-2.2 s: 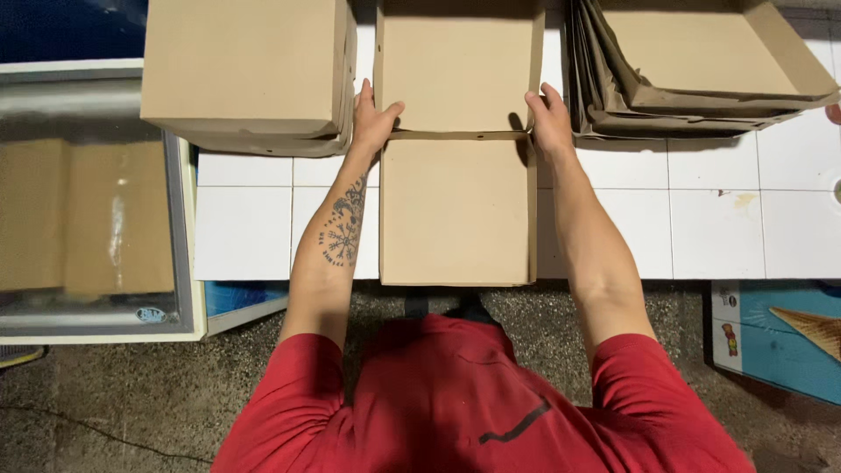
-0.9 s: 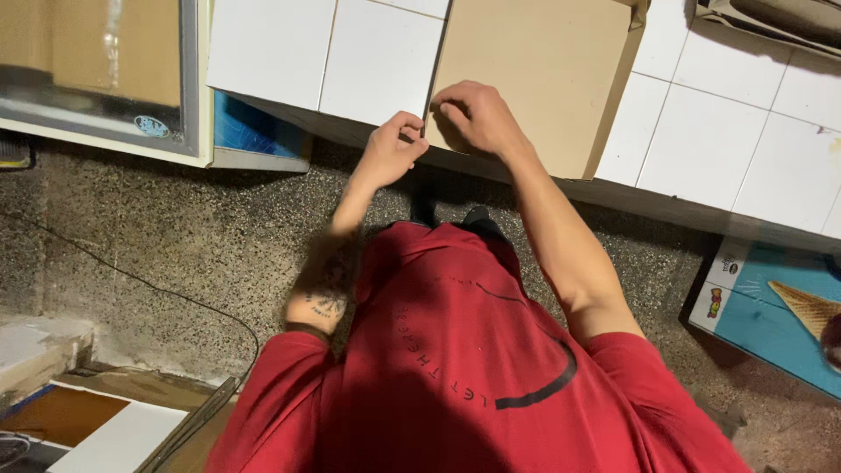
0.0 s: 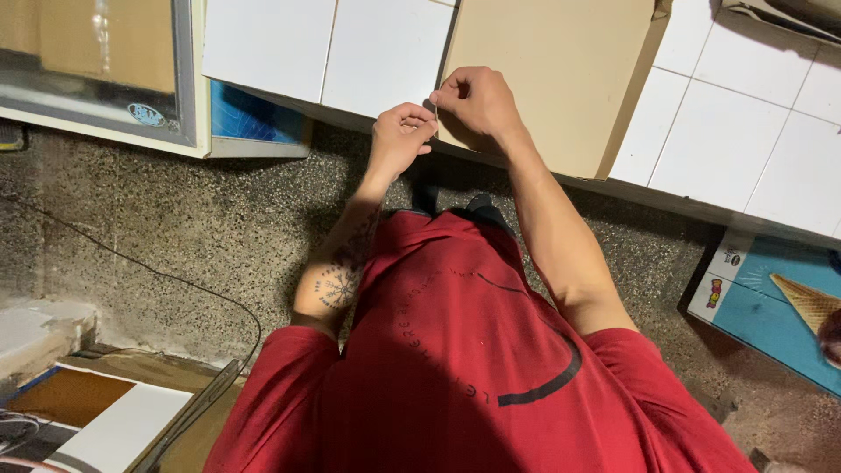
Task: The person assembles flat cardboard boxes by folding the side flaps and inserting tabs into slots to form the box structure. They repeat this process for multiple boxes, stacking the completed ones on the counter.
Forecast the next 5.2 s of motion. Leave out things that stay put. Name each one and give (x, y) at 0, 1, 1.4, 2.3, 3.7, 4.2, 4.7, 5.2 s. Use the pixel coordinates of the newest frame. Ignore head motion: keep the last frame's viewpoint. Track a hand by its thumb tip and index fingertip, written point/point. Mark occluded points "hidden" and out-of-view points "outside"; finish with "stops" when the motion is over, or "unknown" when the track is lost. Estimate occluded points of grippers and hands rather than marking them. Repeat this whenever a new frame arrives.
brown cardboard box tray: (549, 72) (552, 73) (554, 71) (553, 69) (520, 58) (521, 57) (522, 58) (524, 66)
left hand: (435, 126)/(435, 123) (431, 130)/(437, 121) (428, 130)/(435, 123) (429, 129)/(434, 122) (585, 182)/(591, 169) (577, 171)/(575, 171) (580, 170)/(579, 170) (581, 183)/(575, 179)
right hand: (433, 95)/(446, 101) (440, 94)/(448, 104) (440, 93)/(447, 102) (441, 113)/(444, 100) (612, 184)/(615, 181) (598, 175)/(606, 175) (594, 179)/(603, 177) (623, 181)/(616, 180)

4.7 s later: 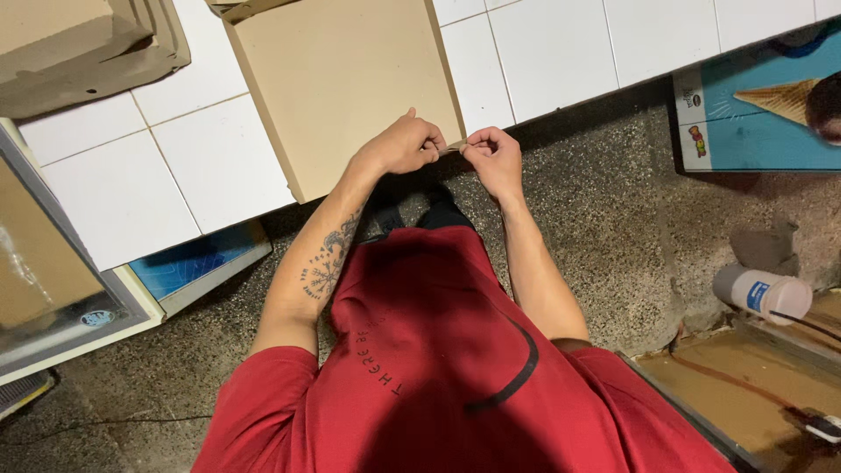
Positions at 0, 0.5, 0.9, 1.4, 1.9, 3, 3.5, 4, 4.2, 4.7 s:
left hand: (436, 157)/(438, 157) (443, 168)/(439, 167) (435, 139)/(437, 136) (421, 1)/outside outside outside outside outside outside outside
right hand: (463, 151)/(469, 144) (480, 142)/(476, 143) (479, 112)/(476, 112) outside outside outside (423, 2)/outside (422, 5)/outside (423, 5)/outside (435, 9)/outside

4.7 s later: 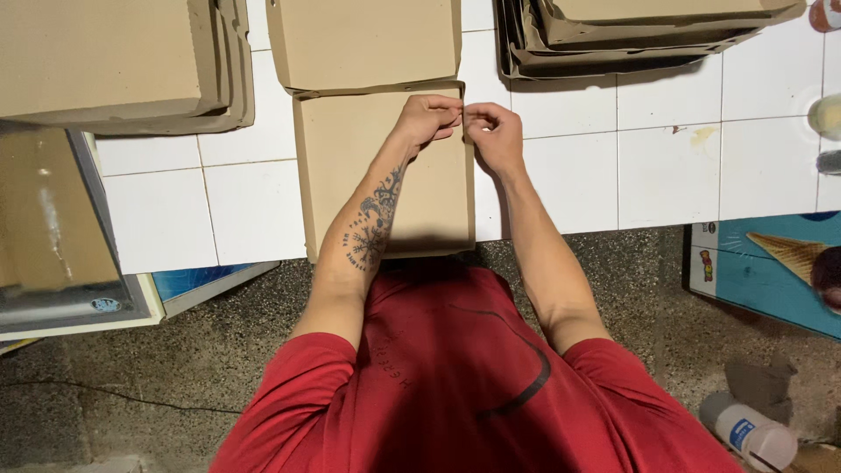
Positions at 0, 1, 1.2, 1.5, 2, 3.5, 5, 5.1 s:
right hand: (467, 126)/(464, 106) (476, 105)/(472, 111) (477, 105)/(473, 107) (472, 109)/(472, 114) (472, 105)/(481, 107) (467, 108)/(464, 107) stops

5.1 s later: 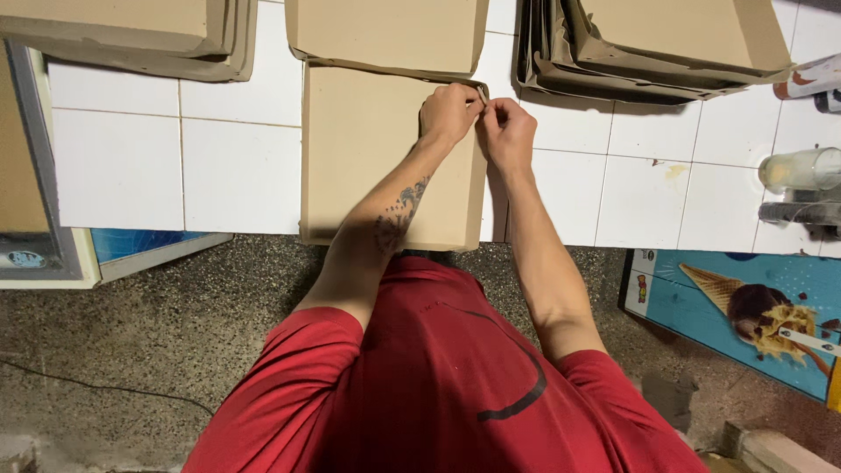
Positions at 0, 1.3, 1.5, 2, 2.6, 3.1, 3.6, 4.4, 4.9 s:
brown cardboard box tray: (392, 156) (390, 165) (384, 158) (381, 156) (384, 157) (387, 158) (383, 161) (378, 181) (369, 186)
left hand: (474, 104)/(477, 112) (308, 99)/(298, 70) (306, 98)/(296, 59) (282, 86)/(313, 67) (286, 89)/(315, 60) (287, 85)/(307, 54) (297, 116)/(274, 75) (292, 256)/(279, 220) (293, 273)/(286, 255)
right hand: (491, 108)/(485, 109) (374, 105)/(359, 92) (351, 97)/(334, 64) (349, 101)/(333, 57) (352, 100)/(334, 57) (352, 101)/(336, 61) (353, 102)/(339, 66) (302, 236)/(284, 228) (287, 238)/(269, 211)

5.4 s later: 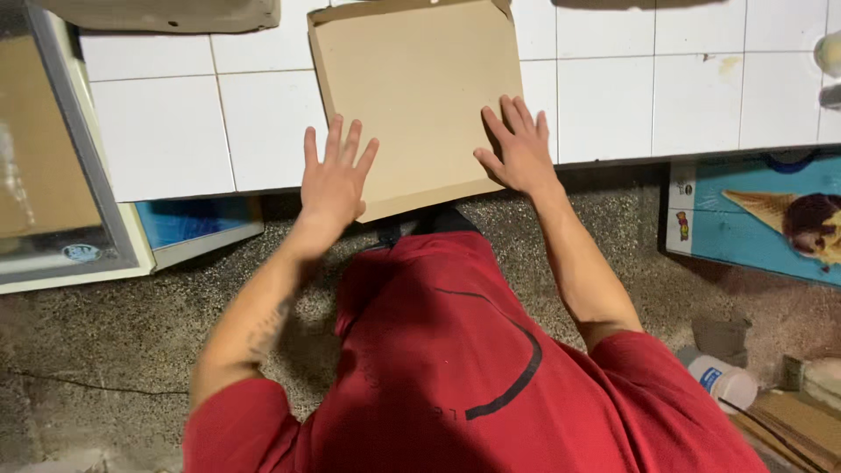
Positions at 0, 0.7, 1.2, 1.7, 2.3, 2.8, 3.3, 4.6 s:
brown cardboard box tray: (418, 108) (413, 97) (419, 93) (410, 96) (418, 10) outside outside hidden
brown cardboard box tray: outside outside outside outside outside (425, 31) (424, 97) (418, 83)
left hand: (362, 197)/(373, 137) (347, 125)/(328, 33) (341, 137)/(305, 98) (312, 137)/(310, 123) (323, 126)/(292, 56) outside outside (333, 154)/(325, 129)
right hand: (477, 149)/(485, 112) (481, 104)/(494, 50) (501, 124)/(519, 109) (508, 127)/(509, 118) (520, 49)/(503, 55) (465, 83)/(465, 87) (474, 186)/(470, 179) (479, 134)/(477, 127)

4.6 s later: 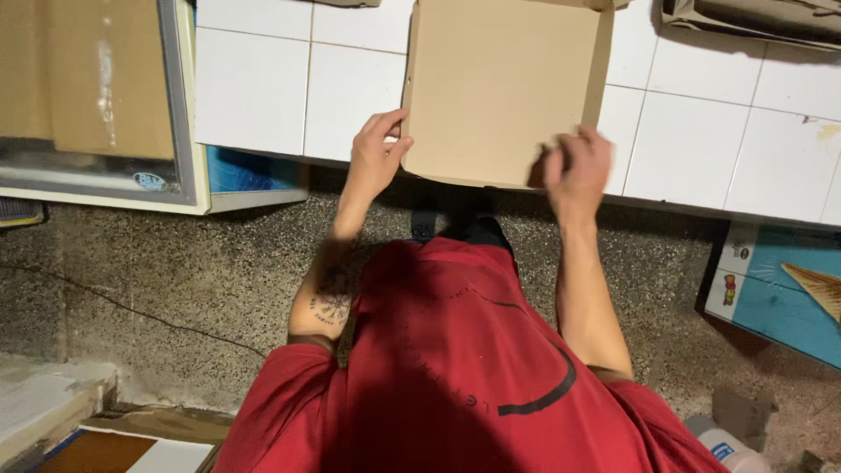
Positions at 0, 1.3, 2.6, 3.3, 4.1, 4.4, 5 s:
brown cardboard box tray: (506, 85) (493, 96) (513, 96) (528, 105) (542, 108) stops
left hand: (406, 139)/(404, 113) (407, 171)/(410, 175) (522, 189)/(523, 173) (581, 190)/(563, 187) (581, 182)/(578, 187) (574, 181)/(573, 189) (576, 176)/(568, 189)
right hand: (553, 147)/(552, 140) (424, 175)/(426, 175) (595, 182)/(591, 172) (596, 170)/(592, 167) (585, 185)/(580, 183) stops

